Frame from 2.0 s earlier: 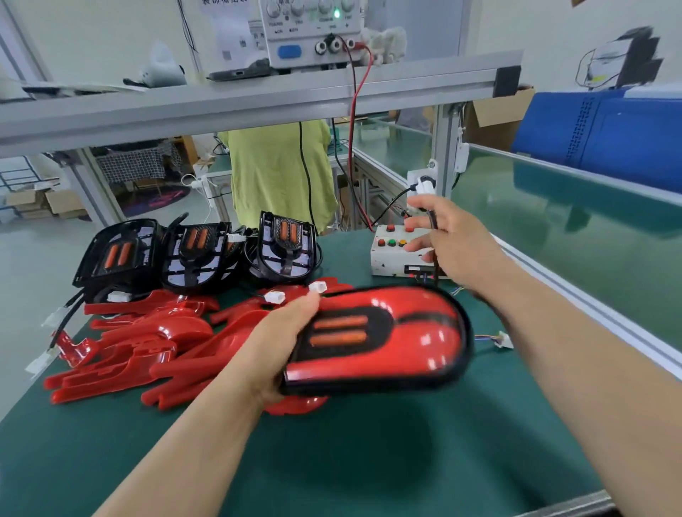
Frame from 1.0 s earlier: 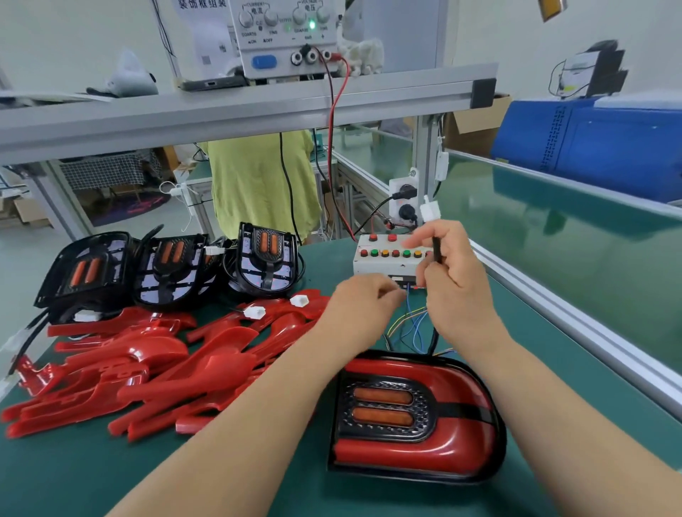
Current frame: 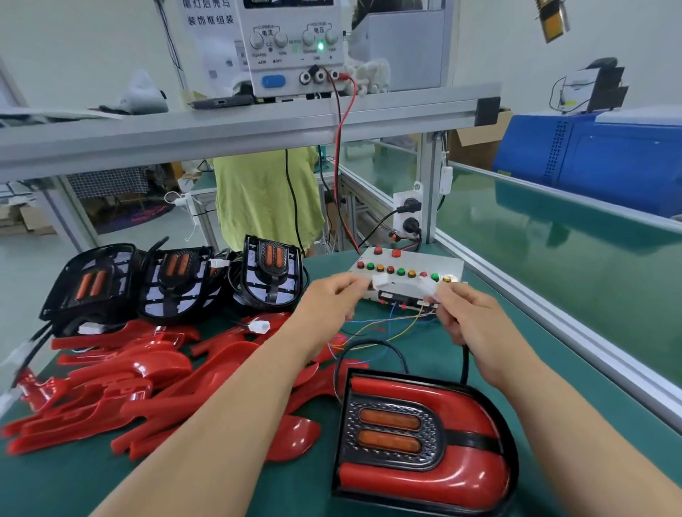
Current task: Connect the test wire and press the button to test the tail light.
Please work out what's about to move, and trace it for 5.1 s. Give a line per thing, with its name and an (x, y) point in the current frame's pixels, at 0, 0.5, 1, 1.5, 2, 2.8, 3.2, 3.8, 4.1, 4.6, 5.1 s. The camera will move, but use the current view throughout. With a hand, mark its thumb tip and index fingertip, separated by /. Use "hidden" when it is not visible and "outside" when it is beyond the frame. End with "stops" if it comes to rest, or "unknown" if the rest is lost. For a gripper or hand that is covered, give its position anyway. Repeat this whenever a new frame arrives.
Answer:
colored test wires with white connector: (373, 284) (381, 300) (383, 310) (388, 314) (389, 311) (401, 301) (403, 305) (400, 309) (401, 309) (404, 307) (409, 306)
left hand: (368, 279)/(376, 290) (371, 298)/(380, 292) (377, 303)/(382, 307) (383, 309)/(387, 314) (383, 308)/(386, 316) (358, 285)/(359, 259) (357, 288)/(359, 262) (356, 286)/(358, 262) (357, 288)/(358, 261) (363, 280)/(380, 252) (368, 278)/(390, 252)
right hand: (434, 287)/(429, 308) (420, 302)/(406, 300) (411, 305)/(400, 307) (408, 309)/(395, 307) (401, 313)/(393, 308) (407, 314)/(403, 305) (406, 313)/(404, 309) (405, 311)/(401, 307) stops

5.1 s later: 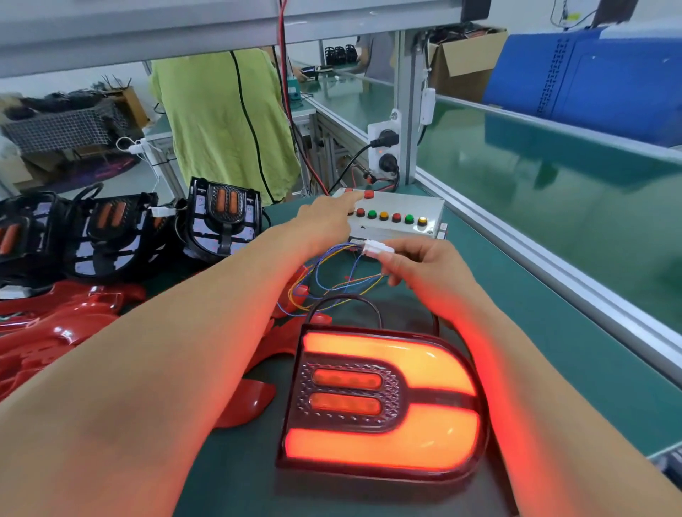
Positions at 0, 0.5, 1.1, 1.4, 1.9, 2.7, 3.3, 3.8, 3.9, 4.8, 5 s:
colored test wires with white connector: (367, 247) (365, 260) (355, 271) (355, 271) (354, 273) (350, 273) (355, 268) (356, 268) (350, 267) (304, 265) (312, 272)
left hand: (335, 223)/(360, 191) (407, 225)/(390, 199) (393, 248)/(406, 214) (393, 250)/(406, 216) (396, 251)/(404, 215) (391, 256)/(401, 212) (397, 235)/(385, 199) (370, 256)/(369, 253) (366, 277)/(364, 264) (325, 264)/(320, 270) (329, 270)/(328, 263)
right hand: (374, 252)/(371, 251) (377, 266)/(373, 269) (371, 277)/(366, 280) (371, 277)/(366, 282) (371, 278)/(366, 285) (366, 281)/(367, 293) (370, 275)/(365, 277) (372, 270)/(363, 269) (373, 270)/(362, 268) (393, 261)/(395, 273) (390, 265)/(392, 273)

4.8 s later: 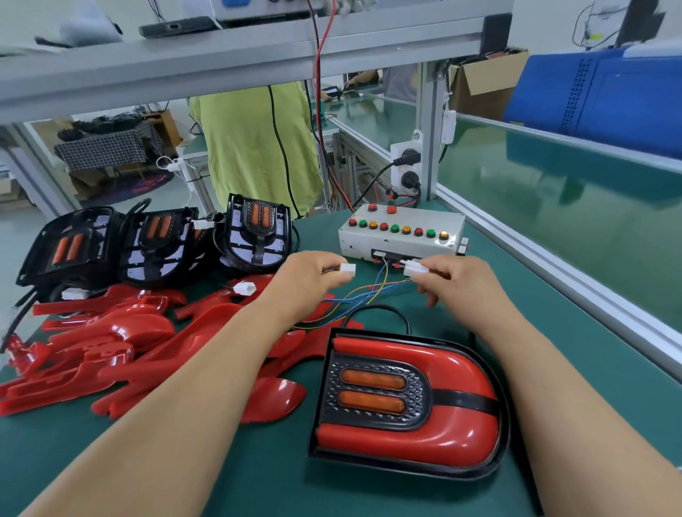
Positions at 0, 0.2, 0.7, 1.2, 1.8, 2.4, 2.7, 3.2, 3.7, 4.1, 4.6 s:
red and black tail light: (410, 403) (410, 403) (410, 403) (410, 403) (410, 403) (405, 408) (399, 441) (393, 459) (573, 221) outside outside
colored test wires with white connector: (343, 270) (349, 276) (410, 322) stops
left hand: (351, 274)/(346, 280) (354, 280)/(353, 273) (350, 286)/(343, 250) (409, 299)/(401, 255) (445, 348)/(421, 336) (456, 346)/(409, 342) (447, 345)/(409, 362) (426, 381)/(406, 367) (497, 159)/(496, 188) outside outside
right hand: (415, 273)/(417, 284) (413, 276)/(415, 284) (420, 293)/(409, 297) (405, 288)/(398, 280) (427, 312)/(408, 312) (470, 314)/(454, 306) (463, 315)/(447, 303) (459, 322)/(445, 316) (633, 222)/(533, 217) outside outside

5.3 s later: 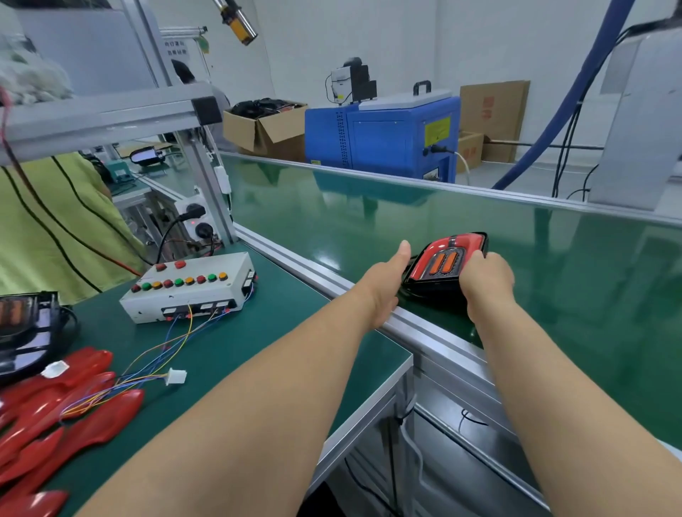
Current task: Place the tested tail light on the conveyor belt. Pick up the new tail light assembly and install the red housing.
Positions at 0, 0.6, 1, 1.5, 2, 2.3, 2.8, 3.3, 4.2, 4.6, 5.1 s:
red and black tail light: (444, 263) (432, 273) (432, 273) hidden hidden hidden hidden hidden hidden hidden hidden
black tail light assembly with exposed LEDs: (21, 330) (21, 330) (21, 330) (21, 330) (21, 330) (12, 330) outside (19, 321) (41, 370) (45, 356) (89, 349)
left hand: (409, 242)/(410, 266) (316, 241)/(336, 257) (171, 264)/(189, 270) outside outside outside outside outside outside outside outside
right hand: (483, 256)/(475, 264) (400, 225)/(410, 201) (235, 269)/(221, 262) (106, 317)/(90, 304) (104, 322)/(92, 304) (99, 334)/(87, 312) (85, 348)/(73, 330) (30, 316)/(38, 326) (43, 325)/outside (55, 318)/outside (73, 308)/(47, 326)

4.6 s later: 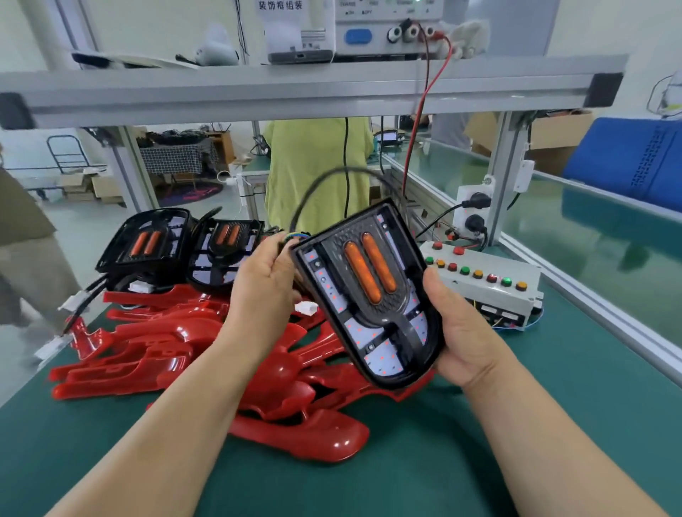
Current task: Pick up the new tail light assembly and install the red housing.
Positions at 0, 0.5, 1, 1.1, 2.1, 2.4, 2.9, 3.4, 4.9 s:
black tail light assembly with exposed LEDs: (370, 293) (400, 304) (455, 356) (445, 375) (437, 389) (439, 397) (432, 383) (401, 410) (381, 404)
curved red housing piece: (266, 378) (266, 378) (266, 378) (266, 378) (266, 378) (266, 378) (266, 378) (226, 357) (364, 330)
curved red housing piece: (309, 436) (309, 436) (309, 436) (309, 436) (309, 436) (275, 419) (324, 361) (385, 379) (385, 379)
left hand: (295, 244)/(311, 239) (309, 272)/(331, 281) (345, 362)/(364, 358) (337, 384)/(361, 378) (286, 456)/(317, 380) (314, 431)/(342, 375) (325, 381)/(354, 339) (240, 351)/(239, 341) (381, 357)/(378, 331)
right hand: (415, 269)/(369, 269) (437, 267)/(399, 272) (459, 316)/(420, 312) (447, 329)/(418, 339) (432, 343)/(407, 352) (432, 348)/(409, 355) (432, 338)/(410, 346) (396, 356)/(378, 353) (382, 331)/(376, 329)

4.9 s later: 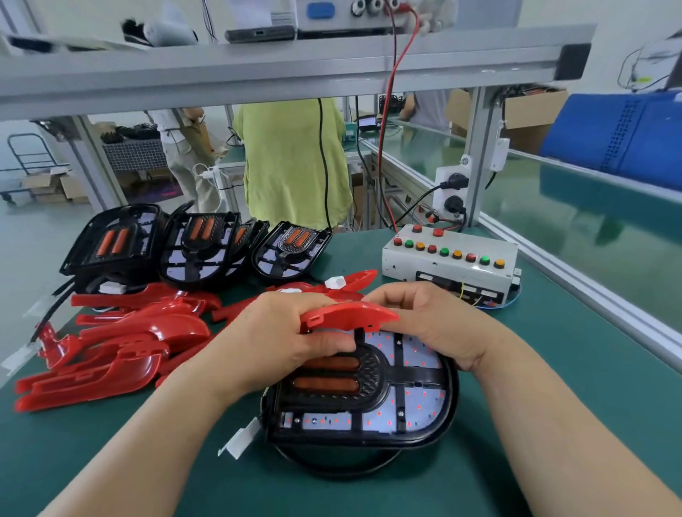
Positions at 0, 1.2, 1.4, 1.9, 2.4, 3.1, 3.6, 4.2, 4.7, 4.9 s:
black tail light assembly with exposed LEDs: (362, 389) (329, 334) (336, 322) (344, 307) (333, 289) (340, 286) (345, 282) (345, 286) (353, 287) (351, 289)
curved red housing piece: (339, 317) (316, 293) (322, 294) (330, 284) (362, 312) (371, 298) (377, 294) (379, 302) (380, 310) (379, 310)
left hand: (360, 343)/(356, 317) (311, 286)/(305, 280) (318, 289)/(311, 266) (350, 296)/(322, 257) (372, 332)/(364, 282) (327, 311)/(348, 293) (332, 312)/(355, 289) (338, 321)/(359, 297) (344, 328)/(361, 300) (347, 330)/(363, 303)
right hand: (361, 316)/(355, 315) (374, 274)/(346, 297) (377, 272)/(348, 293) (380, 263)/(345, 281) (353, 278)/(348, 280) (408, 250)/(363, 271) (415, 250)/(372, 271) (411, 254)/(370, 270) (374, 267)/(375, 266) (372, 275)/(380, 270)

